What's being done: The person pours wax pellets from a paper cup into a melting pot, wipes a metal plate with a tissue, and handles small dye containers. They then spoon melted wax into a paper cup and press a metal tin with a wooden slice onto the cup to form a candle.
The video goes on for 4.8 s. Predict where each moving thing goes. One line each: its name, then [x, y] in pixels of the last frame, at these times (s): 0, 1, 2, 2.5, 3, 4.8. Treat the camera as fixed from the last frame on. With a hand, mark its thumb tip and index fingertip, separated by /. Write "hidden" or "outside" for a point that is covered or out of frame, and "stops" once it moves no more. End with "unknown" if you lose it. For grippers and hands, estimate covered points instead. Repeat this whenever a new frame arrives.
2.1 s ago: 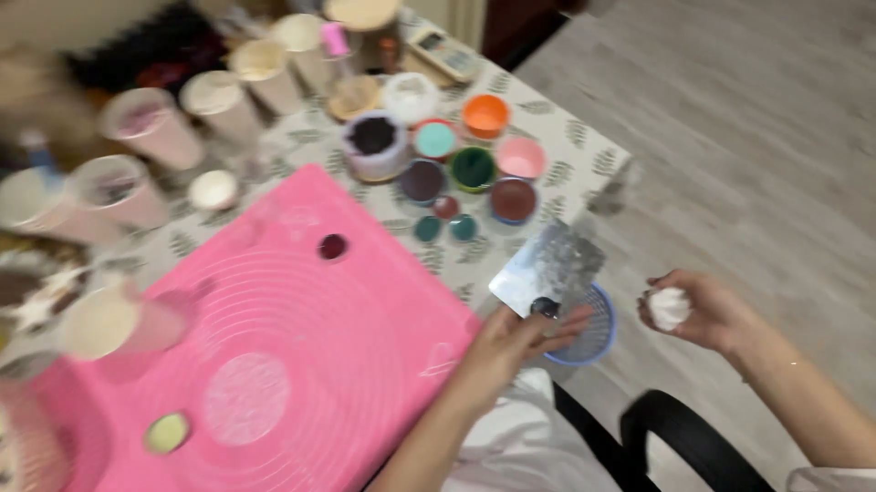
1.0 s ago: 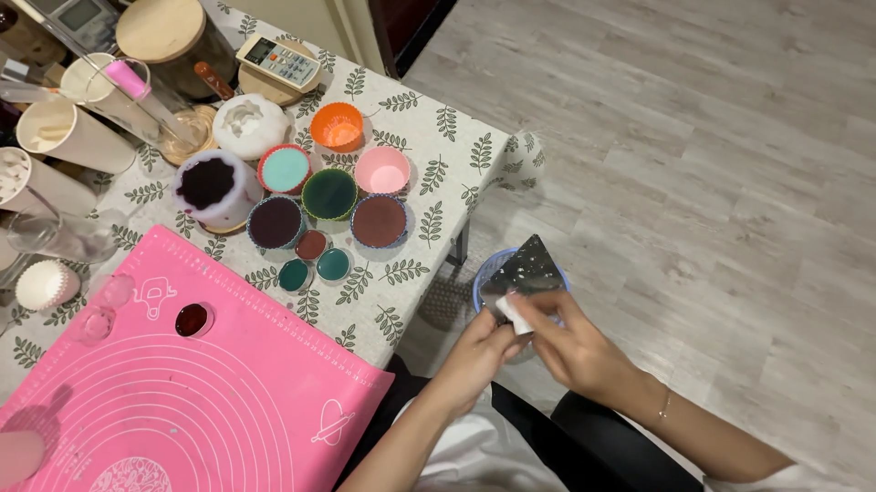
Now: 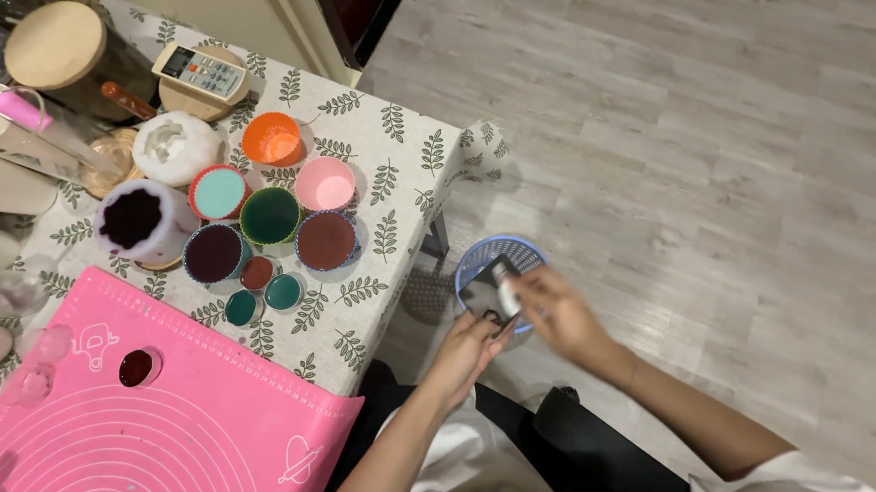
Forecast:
shiny metal plate: [490, 291] [482, 288] [495, 266] [495, 262] [503, 299] hidden
white tissue: [508, 292] [524, 257] [538, 245] [487, 297] [514, 247] hidden
left hand: [494, 322]/[503, 309] [475, 313]/[485, 294] [506, 324]/[455, 252] [454, 271]/[482, 264] [478, 289]/[499, 304] unknown
right hand: [525, 306]/[503, 282] [536, 264]/[522, 242] [539, 243]/[525, 243] [512, 307]/[491, 285] [528, 263]/[514, 243] unknown

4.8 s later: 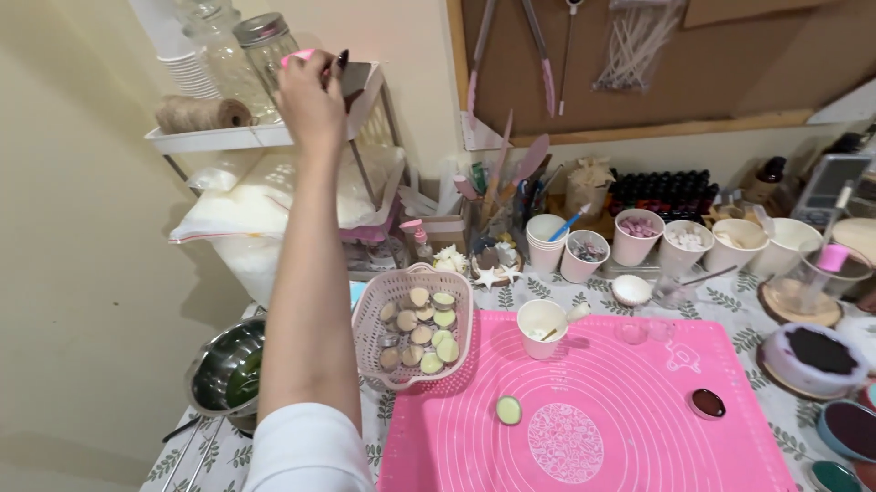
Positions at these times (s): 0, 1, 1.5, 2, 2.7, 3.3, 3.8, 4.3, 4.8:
shiny metal plate: [350, 82] [369, 79] hidden hidden hidden hidden hidden hidden hidden
white tissue: hidden hidden hidden outside [412, 446] [464, 431] [473, 440] stops
small tin of pale green wax: [509, 410] [509, 410] [509, 410] [509, 410] [494, 415] [517, 428] [542, 445] [525, 426] [507, 419]
paper cup: [542, 328] [542, 328] [542, 328] [542, 328] [542, 328] [542, 328] [542, 328] [542, 328] [598, 389]
long spoon with white handle: [565, 321] [565, 321] [565, 321] [565, 321] [565, 321] [565, 321] [565, 321] [565, 333] [635, 391]
left hand: [339, 69]/[333, 66] [352, 83]/[353, 69] [492, 239]/[463, 202] [539, 455]/[508, 402] [418, 453]/[415, 429] [486, 442]/[491, 424] [557, 467]/[544, 429] [540, 453]/[517, 404] [507, 432]/[507, 405]

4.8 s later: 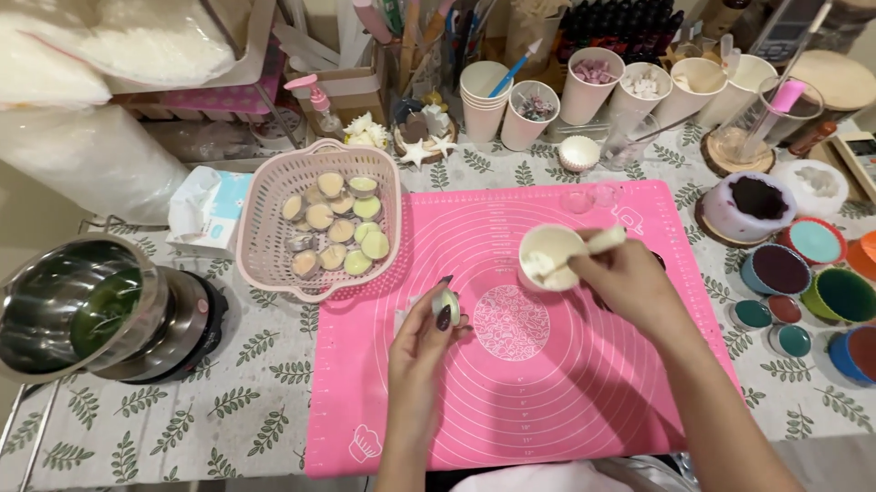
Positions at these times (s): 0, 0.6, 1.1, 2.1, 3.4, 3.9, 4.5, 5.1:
small tin of pale green wax: [446, 306] [478, 330] [517, 356] [523, 356] [520, 354] [529, 357] [530, 359] [535, 253]
paper cup: [550, 260] [561, 308] [561, 308] [509, 273] stops
long spoon with white handle: [582, 251] [588, 294] [614, 345] [629, 272] hidden [551, 339] [581, 327] [606, 231]
left hand: [447, 319]/[444, 288] [485, 351]/[472, 301] [519, 374]/[504, 340] [526, 296]/[476, 244] [536, 377]/[495, 329] [545, 370]/[501, 332] [545, 376]/[503, 332] [534, 274]/[532, 218]
right hand: [572, 262]/[564, 246] [604, 311]/[585, 293] [648, 347]/[632, 336] [668, 270]/[661, 263] [531, 372]/[532, 363] [552, 328]/[548, 331] [612, 293]/[599, 300] [654, 213]/[632, 214]

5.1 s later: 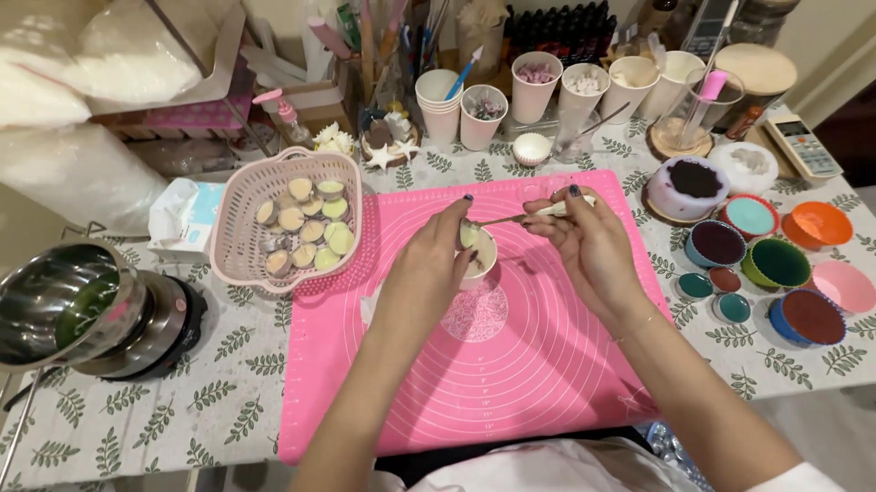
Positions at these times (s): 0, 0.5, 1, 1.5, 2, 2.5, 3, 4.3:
small tin of pale green wax: [468, 235] [451, 233] [442, 231] [440, 233] [452, 229] [453, 213] [458, 223] [454, 221]
long spoon with white handle: [534, 213] [532, 227] [510, 231] [489, 253] [490, 242] [485, 244] [500, 268] [548, 252]
left hand: [469, 255]/[462, 204] [449, 257]/[443, 203] [425, 231]/[441, 204] [415, 226]/[443, 214] [431, 220]/[455, 210] [428, 216]/[456, 206] [436, 220]/[457, 207] [431, 211]/[449, 194]
right hand: [576, 196]/[558, 198] [569, 224]/[555, 218] [552, 227]/[538, 222] [497, 278]/[502, 262] [487, 265]/[495, 250] [490, 294]/[499, 280] [503, 265]/[499, 256] [577, 254]/[563, 251]

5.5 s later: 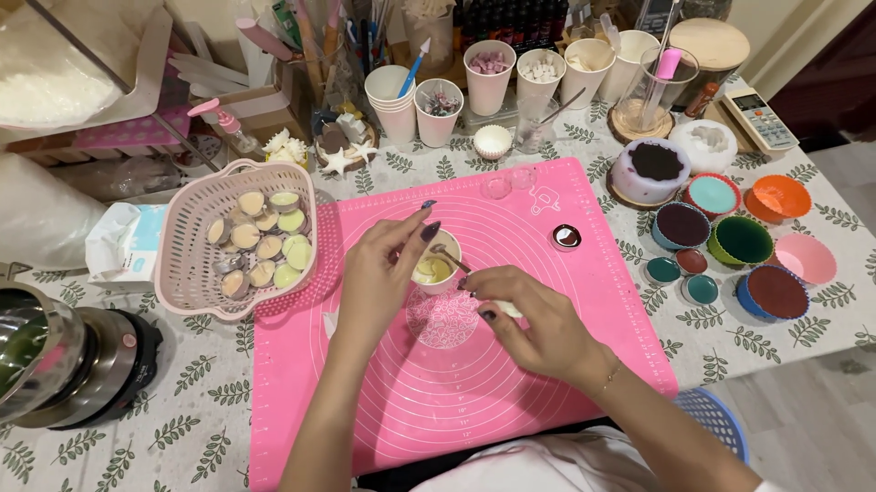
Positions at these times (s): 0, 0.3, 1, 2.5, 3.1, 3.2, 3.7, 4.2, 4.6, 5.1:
small tin of pale green wax: [415, 235] [401, 206] [467, 200] stops
long spoon with white handle: [475, 280] [512, 268] [615, 302] [577, 284] [577, 317] [561, 317] [532, 295] [538, 291] [564, 279] [470, 261]
small tin of pale green wax: [290, 220] [290, 220] [290, 220] [297, 217] [525, 307] [527, 308] [525, 306] [524, 304] [509, 267] [409, 229]
left hand: [425, 232]/[428, 205] [408, 218]/[402, 188] [461, 207]/[462, 192] [318, 238]/[273, 197] [539, 326]/[517, 294] [539, 327]/[517, 293] [529, 320]/[514, 295] [528, 319]/[512, 296] [495, 290]/[497, 266] [382, 210]/[417, 208]
right hand: [485, 305]/[480, 291] [560, 271]/[542, 269] [684, 308]/[659, 306] [642, 292]/[620, 286] [613, 317]/[590, 313] [581, 315]/[564, 312] [546, 283]/[538, 295] [547, 272]/[537, 294] [620, 284]/[584, 271] [501, 273]/[477, 256]

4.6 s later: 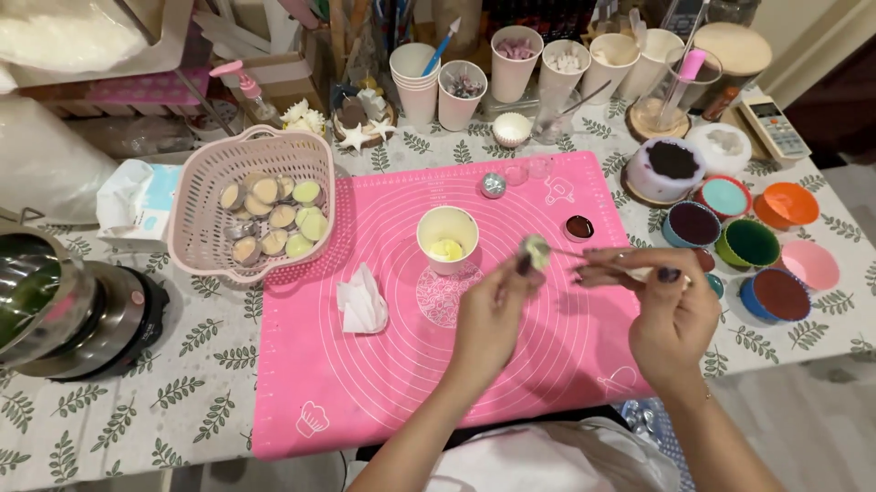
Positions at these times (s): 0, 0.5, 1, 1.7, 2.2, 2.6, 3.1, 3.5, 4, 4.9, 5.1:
long spoon with white handle: [602, 264] [510, 239] [502, 235] [499, 230] [502, 229] [495, 237] [493, 242] [484, 249] [482, 237] stops
small tin of pale green wax: [534, 253] [441, 208] [450, 197] [442, 206] [444, 200] [448, 203] [449, 209] [447, 208] [443, 206] [451, 201] [449, 197]
left hand: [523, 273]/[524, 250] [422, 183]/[454, 185] [433, 176]/[454, 199] [425, 176]/[447, 207] [430, 170]/[452, 206] [428, 170]/[461, 201] [433, 177]/[459, 207] [430, 189]/[458, 209] [423, 173]/[453, 213] [435, 171]/[453, 202] [435, 172]/[448, 204]
right hand: [663, 271]/[622, 257] [542, 253]/[516, 236] [520, 250]/[511, 235] [516, 238]/[506, 224] [518, 244]/[510, 229] [506, 259]/[505, 236] [506, 261]/[502, 244] [494, 267]/[492, 251] [497, 249]/[487, 239] [502, 251]/[492, 235] [499, 248]/[489, 232]

